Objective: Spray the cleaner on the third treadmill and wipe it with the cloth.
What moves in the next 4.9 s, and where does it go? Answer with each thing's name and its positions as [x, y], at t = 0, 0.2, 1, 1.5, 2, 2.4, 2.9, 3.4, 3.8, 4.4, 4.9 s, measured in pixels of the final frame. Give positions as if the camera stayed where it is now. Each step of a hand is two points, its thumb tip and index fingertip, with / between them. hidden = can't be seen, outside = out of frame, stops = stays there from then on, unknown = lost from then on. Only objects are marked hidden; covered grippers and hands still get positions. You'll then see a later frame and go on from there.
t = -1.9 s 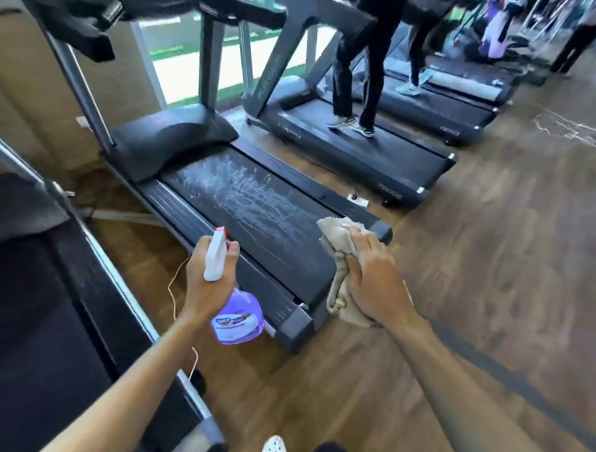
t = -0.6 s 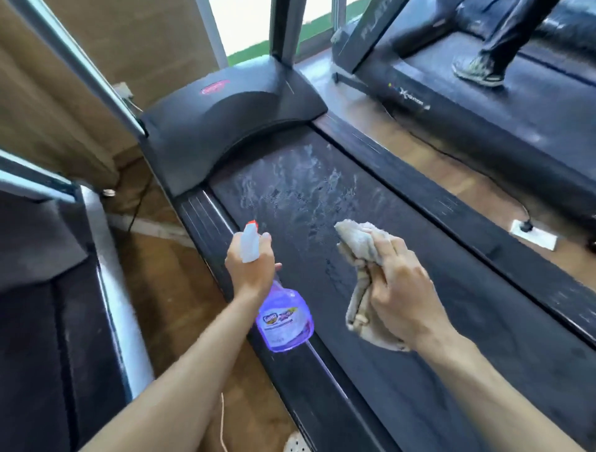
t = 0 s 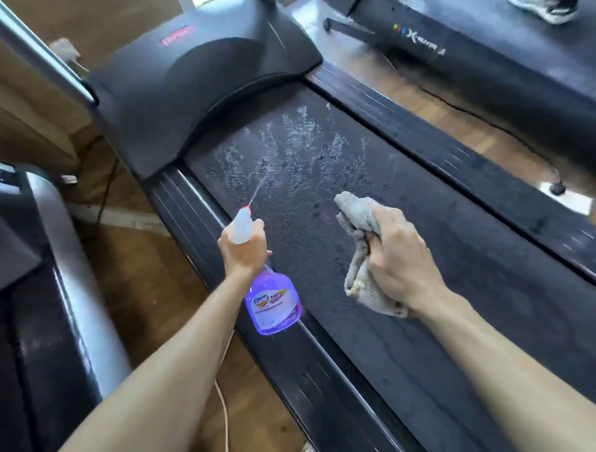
purple spray bottle: [267, 289] [267, 296] [302, 338] [350, 377] [404, 433] outside outside outside outside outside outside
beige cleaning cloth: [367, 253] [373, 263] [422, 296] [486, 335] [572, 380] outside outside outside outside outside outside
left hand: [257, 223]/[258, 224] [257, 224]/[252, 226] [308, 264]/[308, 275] [369, 296]/[356, 308] [444, 354]/[426, 360] [530, 418]/[514, 419] outside [482, 450]/[466, 451] [479, 450]/outside [502, 414]/[514, 414] [520, 393]/[536, 400]
right hand: [373, 235]/[365, 207] [377, 241]/[370, 209] [436, 277]/[425, 239] [509, 323]/[500, 276] outside outside outside outside outside outside outside

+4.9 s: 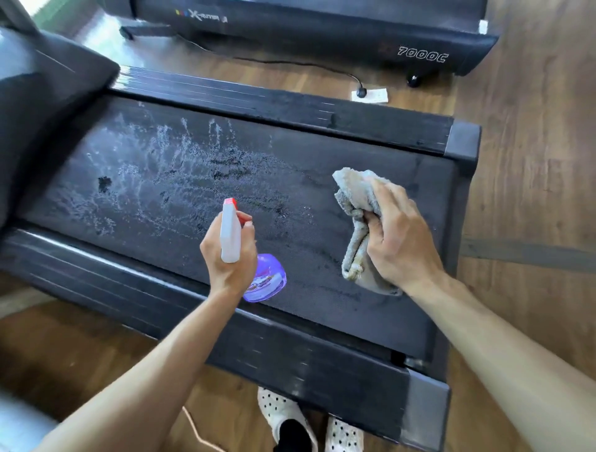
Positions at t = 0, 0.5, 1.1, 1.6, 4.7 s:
purple spray bottle: [261, 270] [239, 267] [148, 283] [91, 273] outside
beige cleaning cloth: [363, 230] [310, 240] [181, 251] [133, 237] [87, 188]
left hand: [247, 224]/[253, 222] [204, 223]/[209, 223] [85, 254]/[88, 251] [28, 242]/[28, 242] [34, 189]/[32, 171]
right hand: [375, 218]/[371, 183] [316, 225]/[310, 190] [183, 243]/[173, 213] [137, 227]/[126, 203] [84, 182]/[77, 169]

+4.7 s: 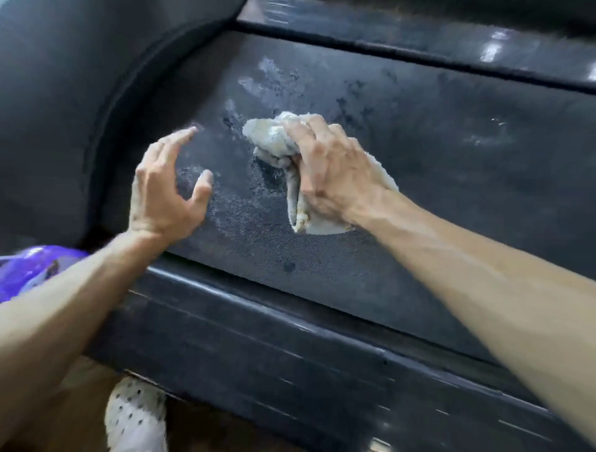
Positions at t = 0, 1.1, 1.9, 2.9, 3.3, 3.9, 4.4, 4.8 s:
beige cleaning cloth: [307, 174] [292, 207] [291, 207] [252, 239] [239, 237] [253, 228] [272, 202] [287, 197]
left hand: [201, 168]/[190, 130] [201, 192]/[196, 164] [172, 212]/[167, 184] [166, 214]/[167, 186] [166, 215]/[167, 186] [168, 214]/[170, 185] [187, 187]/[178, 159] [190, 190]/[184, 162]
right hand: [311, 160]/[291, 131] [269, 198]/[266, 178] [266, 194]/[261, 174] [225, 233]/[217, 212] [213, 232]/[203, 212] [232, 220]/[223, 200] [248, 189]/[243, 175] [263, 182]/[263, 171]

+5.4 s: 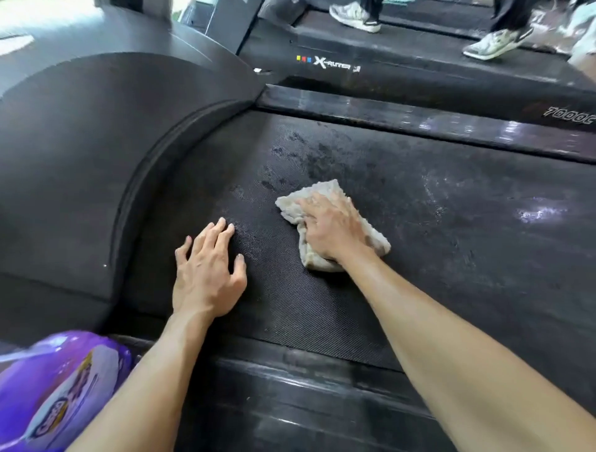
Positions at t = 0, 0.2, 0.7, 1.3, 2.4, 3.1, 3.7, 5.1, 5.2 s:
beige cleaning cloth: [330, 226] [336, 256] [342, 245] [352, 225] [339, 210] [351, 255] [348, 242] [287, 206] [282, 195]
left hand: [240, 255]/[230, 226] [240, 255]/[230, 225] [239, 254]/[230, 224] [240, 255]/[230, 224] [240, 256]/[230, 226] [240, 238]/[231, 214] [291, 126]/[285, 115] [142, 154]/[146, 123] [141, 154]/[144, 122]
right hand: [307, 215]/[298, 202] [312, 249]/[296, 233] [319, 236]/[305, 219] [331, 213]/[321, 200] [316, 200]/[312, 188] [325, 241]/[316, 224] [323, 227]/[318, 210] [261, 190]/[264, 180] [256, 178]/[262, 170]

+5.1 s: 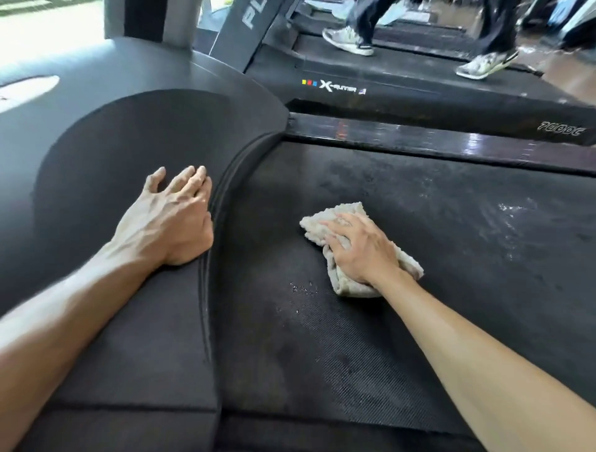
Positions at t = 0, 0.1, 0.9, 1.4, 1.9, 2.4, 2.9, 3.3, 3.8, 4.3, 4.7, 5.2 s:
beige cleaning cloth: [359, 250] [348, 237] [344, 240] [327, 233] [315, 239] [302, 240] [290, 244] [283, 225] [279, 228] [278, 241] [286, 238] [281, 255]
right hand: [329, 234]/[325, 221] [320, 221]/[319, 209] [317, 224]/[315, 213] [299, 218]/[300, 208] [284, 226]/[282, 212] [271, 231]/[264, 217] [262, 238]/[248, 225] [252, 217]/[245, 207] [245, 224]/[238, 211] [246, 238]/[230, 224] [255, 235]/[240, 220] [252, 256]/[232, 242]

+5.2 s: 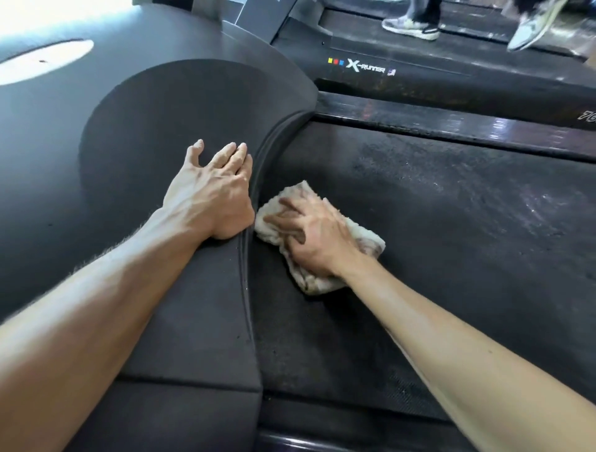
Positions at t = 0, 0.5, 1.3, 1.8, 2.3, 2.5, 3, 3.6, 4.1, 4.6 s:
beige cleaning cloth: [316, 238] [314, 249] [323, 255] [320, 262] [321, 285] [342, 311] [356, 321] [349, 321] [332, 317] [315, 285]
left hand: [243, 185]/[247, 146] [244, 187]/[246, 147] [243, 236]/[244, 189] [223, 237]/[235, 199] [225, 237]/[235, 199] [224, 236]/[234, 200] stops
right hand: [287, 237]/[265, 222] [283, 247]/[260, 234] [290, 251]/[273, 231] [282, 263]/[264, 241] [291, 289]/[261, 265] [329, 315]/[287, 298] [347, 331]/[300, 312] [338, 340]/[286, 319] [316, 337]/[269, 317] [278, 286]/[255, 266]

